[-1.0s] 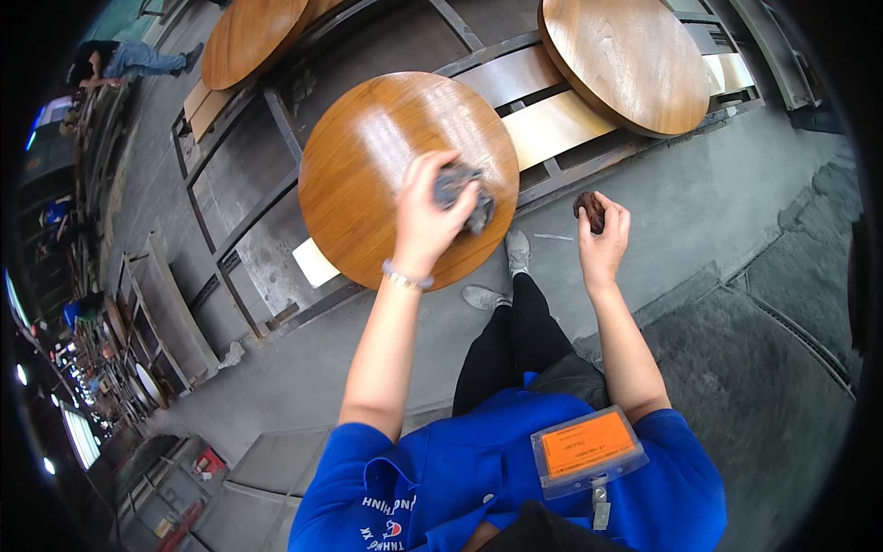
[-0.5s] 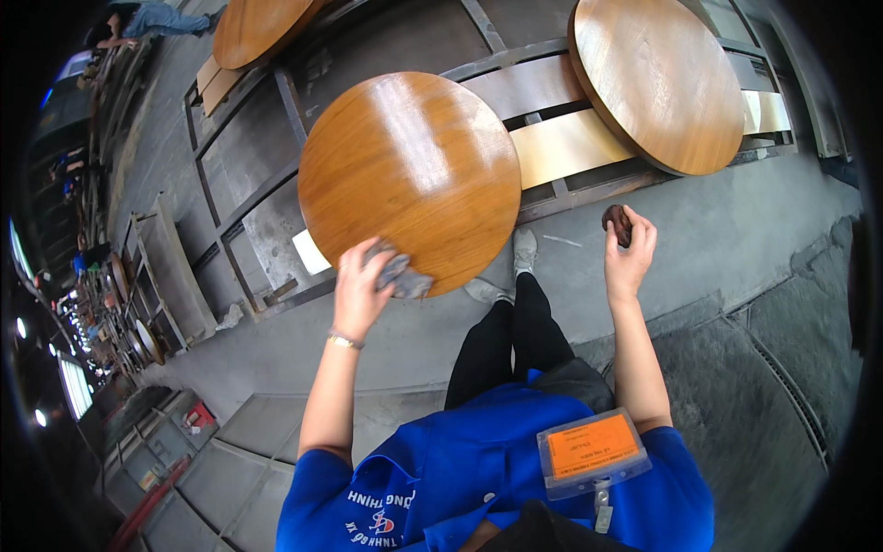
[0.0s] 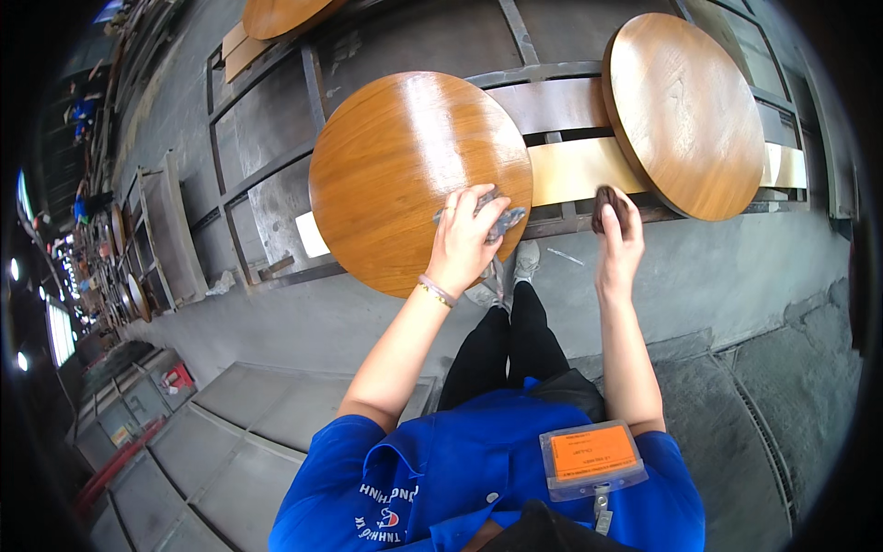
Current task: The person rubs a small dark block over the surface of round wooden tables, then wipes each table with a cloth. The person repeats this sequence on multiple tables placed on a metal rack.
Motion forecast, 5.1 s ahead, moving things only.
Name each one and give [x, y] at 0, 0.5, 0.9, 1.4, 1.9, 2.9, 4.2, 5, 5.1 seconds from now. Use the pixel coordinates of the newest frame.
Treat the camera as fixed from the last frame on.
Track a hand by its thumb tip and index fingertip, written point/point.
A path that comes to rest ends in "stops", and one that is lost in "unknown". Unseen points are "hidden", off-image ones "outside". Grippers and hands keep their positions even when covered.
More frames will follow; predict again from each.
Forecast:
gray wiping cloth: [494, 215] [362, 248] [419, 206] [474, 161] [353, 201] [483, 98] [470, 190] [469, 160] [458, 169]
small dark brown block: [607, 208] [589, 194] [613, 186] [640, 187] [648, 191] [680, 202] [723, 216] [735, 219] [736, 220]
left hand: [494, 233]/[505, 202] [355, 245]/[331, 223] [422, 213]/[401, 191] [489, 160]/[471, 132] [347, 191]/[319, 187] [493, 110]/[469, 89] [460, 190]/[435, 175] [476, 154]/[450, 139] [462, 163]/[434, 151]
right hand: [606, 206]/[612, 188] [590, 192]/[590, 176] [613, 185]/[615, 171] [637, 185]/[641, 172] [644, 188]/[648, 175] [677, 199]/[685, 186] [722, 209]/[728, 199] [734, 215]/[741, 206] [735, 214]/[742, 205]

